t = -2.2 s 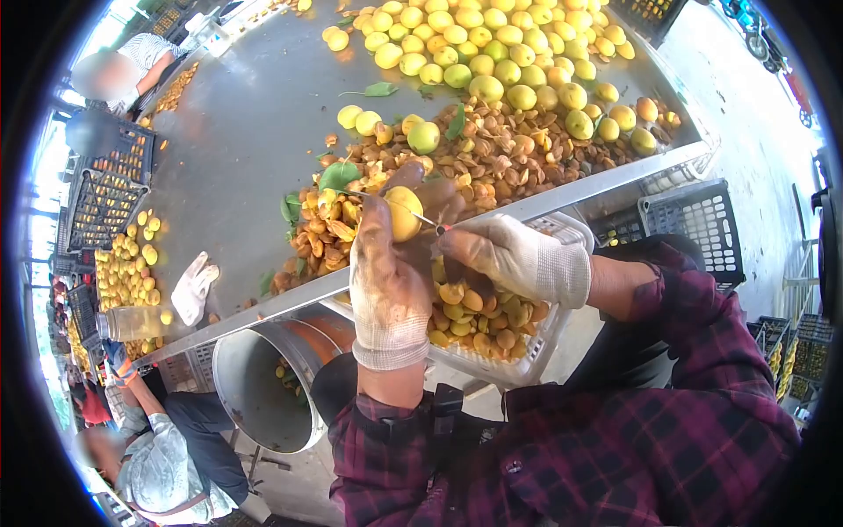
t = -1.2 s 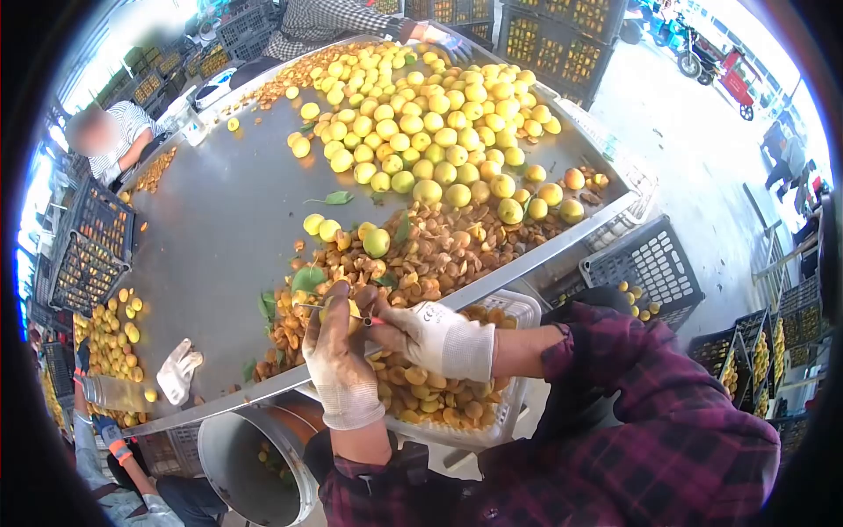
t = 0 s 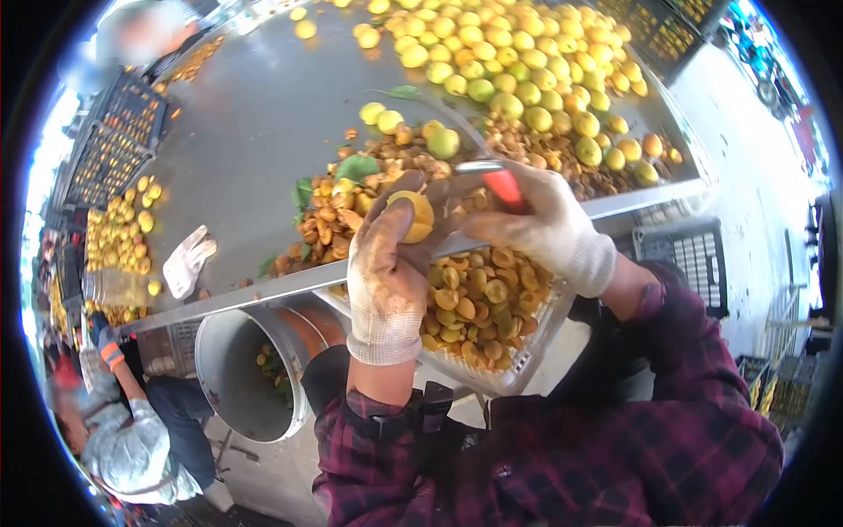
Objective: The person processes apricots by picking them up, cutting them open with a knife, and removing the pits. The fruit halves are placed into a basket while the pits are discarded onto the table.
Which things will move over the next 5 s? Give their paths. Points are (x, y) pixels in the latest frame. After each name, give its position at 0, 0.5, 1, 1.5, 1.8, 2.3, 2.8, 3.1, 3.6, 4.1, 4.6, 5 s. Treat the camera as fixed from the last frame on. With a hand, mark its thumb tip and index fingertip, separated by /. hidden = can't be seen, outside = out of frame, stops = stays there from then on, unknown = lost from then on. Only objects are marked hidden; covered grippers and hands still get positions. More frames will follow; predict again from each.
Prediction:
curved knife with red handle: (485, 169) (458, 227) (447, 196) (462, 159) (507, 128) (522, 170) (469, 189) (476, 183) (464, 186) (478, 166) (473, 159) (459, 164)
yellow apricot: (410, 216) (443, 234) (441, 229) (459, 249) (469, 241) (448, 238) (462, 251) (461, 230) (451, 247) (455, 228) (447, 207) (442, 215)
left hand: (399, 210)/(418, 177) (445, 266)/(462, 244) (452, 246)/(456, 217) (465, 261)/(459, 212) (484, 250)/(474, 198) (463, 242)/(447, 194) (483, 263)/(474, 207) (476, 245)/(486, 214) (479, 255)/(469, 192) (482, 239)/(458, 180) (474, 234)/(450, 191) (469, 229)/(447, 190)
right hand: (467, 226)/(465, 190) (480, 249)/(476, 225) (460, 228)/(450, 227) (467, 189)/(465, 219) (501, 169)/(492, 182) (516, 222)/(518, 210) (466, 233)/(463, 233) (466, 233)/(463, 236) (450, 228)/(448, 234) (466, 211)/(463, 220) (478, 221)/(469, 210) (455, 206)/(448, 208)

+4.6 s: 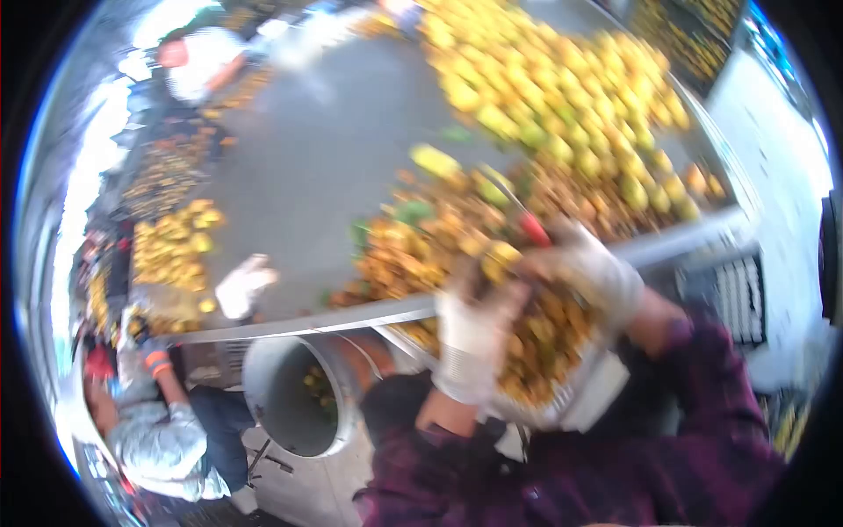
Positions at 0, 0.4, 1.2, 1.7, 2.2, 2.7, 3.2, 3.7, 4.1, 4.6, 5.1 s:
curved knife with red handle: (522, 215) (509, 220) (511, 202) (487, 216) (486, 240) (495, 226) (491, 231) (493, 228) (513, 192) (666, 38) (629, 83)
yellow apricot: (498, 260) (493, 266) (488, 256) (479, 253) (486, 261) (492, 266) (496, 270) (511, 277) (524, 283) hidden hidden
left hand: (522, 286)/(501, 243) (517, 280)/(498, 242) (514, 268)/(496, 234) (501, 256)/(478, 216) (510, 275)/(498, 239) (516, 277)/(501, 240) (512, 281)/(510, 248) (535, 270)/(520, 233) (544, 275)/(537, 250) (547, 270)/(541, 252) (541, 270)/(536, 244)
right hand: (526, 275)/(518, 262) (505, 260)/(499, 260) (494, 230)/(490, 240) (480, 241)/(496, 243) (497, 267)/(507, 242) (506, 273)/(499, 255) (513, 272)/(527, 260) (524, 252)/(538, 236) (538, 218)/(555, 210) (661, 49)/(662, 48) (641, 95)/(637, 73)

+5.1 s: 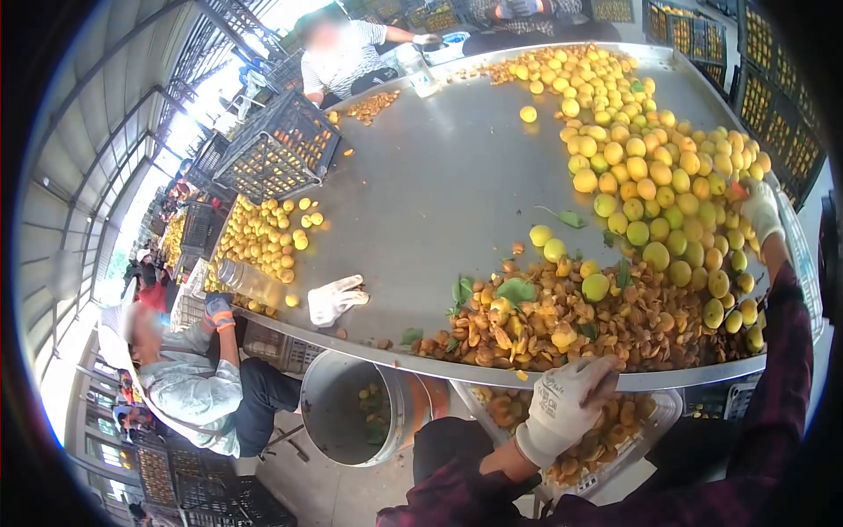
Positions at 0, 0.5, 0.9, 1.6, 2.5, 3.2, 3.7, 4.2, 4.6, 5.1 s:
curved knife with red handle: (735, 190) (649, 300) (582, 324) (625, 352) (588, 387) (572, 377) (563, 373) (550, 381) (548, 384) (565, 370)
orange apricot with red blush: hidden (616, 345) (560, 361) (558, 346) (539, 374) (538, 362) (538, 355) (536, 364) (535, 370) (540, 348)
left hand: (610, 382)/(615, 358) (605, 378)/(578, 315) (565, 382)/(561, 325) (557, 371)/(547, 302) (536, 396)/(553, 320) (532, 392)/(535, 309) (550, 363)/(530, 307) (538, 345)/(542, 319) (537, 357)/(546, 315) (561, 359)/(538, 310)
right hand: (743, 205)/(743, 179) (629, 330)/(627, 320) (567, 368)/(577, 353) (627, 373)/(616, 371) (592, 409)/(581, 415) (571, 400)/(577, 387) (553, 393)/(552, 387) (539, 396)/(549, 378) (542, 405)/(530, 408) (555, 396)/(560, 387)

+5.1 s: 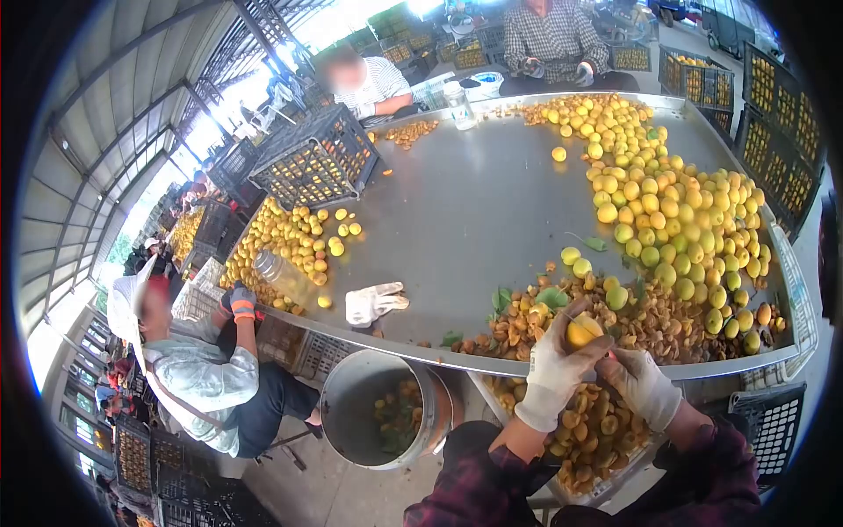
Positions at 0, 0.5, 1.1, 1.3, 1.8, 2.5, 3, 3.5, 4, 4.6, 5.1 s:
curved knife with red handle: (605, 348) (594, 343) (586, 352) (591, 346) (586, 353) (586, 354) (621, 319) (664, 289) (666, 311) (653, 313) (712, 302)
orange apricot with red blush: (584, 332) (572, 333) (569, 339) (573, 337) (575, 339) (578, 337) (601, 345) (619, 375) (623, 349) stops
left hand: (601, 339)/(581, 302) (595, 325)/(582, 313) (579, 325)/(577, 325) (573, 318)/(576, 320) (567, 319)/(580, 328) (567, 323)/(580, 323) (593, 334)/(607, 341) (633, 388)/(638, 347) (637, 367)/(620, 329) (637, 372)/(623, 332) (627, 361)/(623, 329)
right hand: (599, 367)/(599, 367) (595, 369)/(603, 350) (585, 374)/(591, 370) (590, 368)/(602, 347) (580, 369)/(585, 357) (587, 361)/(577, 392) (615, 358)/(610, 338) (661, 311)/(645, 323) (645, 350)/(647, 343) (644, 345)/(647, 332) (704, 297)/(665, 300)

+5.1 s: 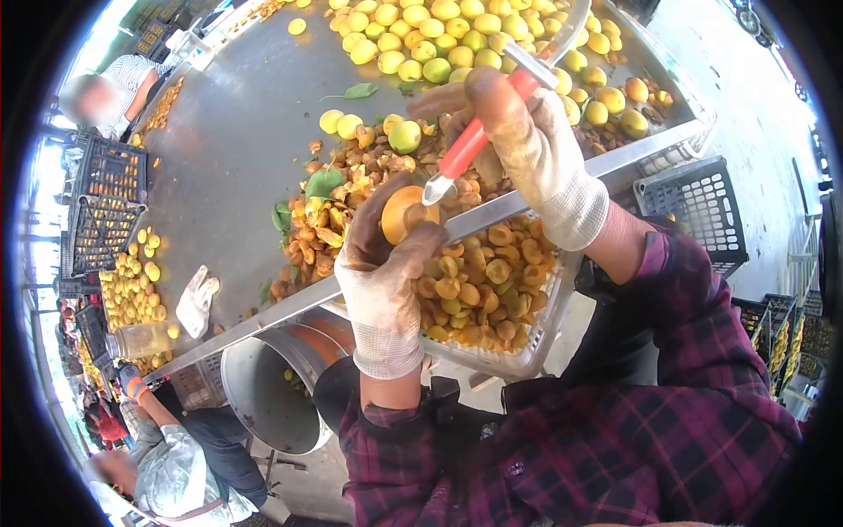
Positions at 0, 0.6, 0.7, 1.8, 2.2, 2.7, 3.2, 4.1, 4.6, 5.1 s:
curved knife with red handle: (524, 76) (524, 108) (523, 117) (516, 129) (400, 190) (388, 216) (393, 167) (504, 23) (477, 51) (417, 131)
orange apricot with red blush: (410, 216) (405, 227) (405, 229) (407, 216) (389, 218) (405, 222) (409, 205) hidden hidden hidden
small yellow apricot: hidden hidden hidden hidden hidden hidden hidden hidden (452, 94) (389, 217)
left hand: (427, 228)/(402, 182) (423, 243)/(405, 193) (424, 243)/(407, 194) (423, 227)/(400, 178) (418, 219)/(394, 179) (390, 207)/(395, 191) (379, 204)/(385, 189) (483, 207)/(483, 189) (441, 197)/(402, 148) (378, 227)/(379, 179)
right hand: (491, 69)/(429, 113) (436, 166)/(419, 153) (438, 180)/(425, 167) (426, 146)/(422, 166) (416, 198)/(425, 176) (419, 224)/(420, 187) (417, 167)/(434, 141) (502, 42)/(524, 36) (475, 105)/(478, 79) (411, 203)/(400, 195)

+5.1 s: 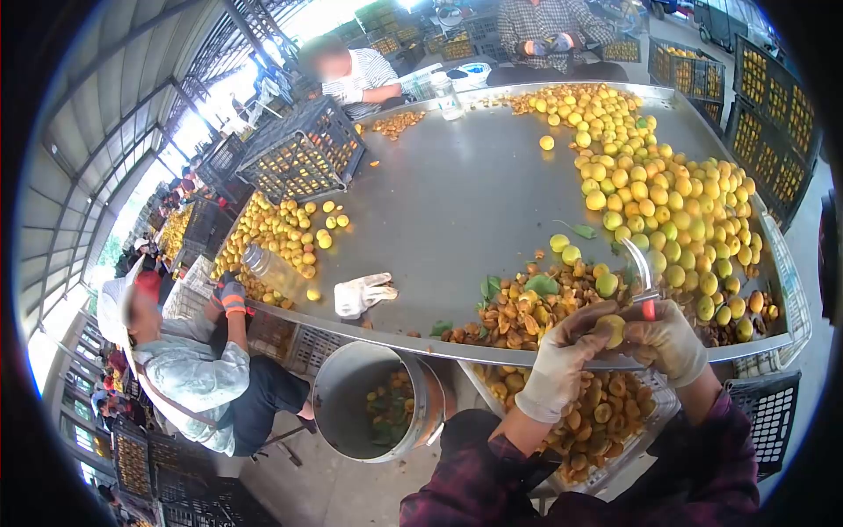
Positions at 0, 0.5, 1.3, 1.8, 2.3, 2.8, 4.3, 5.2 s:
curved knife with red handle: (647, 292) (655, 285) (655, 282) (645, 271) (624, 308) (609, 314) (582, 318) (630, 306)
small yellow apricot: (610, 331) (618, 315) (612, 311) (603, 301) (582, 287) (581, 292) (586, 309) (617, 321)
left hand: (606, 333)/(611, 307) (626, 329)/(625, 295) (619, 319)/(615, 292) (610, 303)/(599, 285) (570, 285)/(581, 265) (569, 285)/(579, 270) (582, 295)/(590, 304) (610, 317)/(615, 324)
right hand: (628, 329)/(619, 322) (636, 318)/(626, 307) (631, 311)/(621, 304) (645, 287)/(646, 275) (628, 324)/(628, 309) (605, 336)/(615, 315) (590, 328)/(579, 361) (626, 335)/(624, 321)

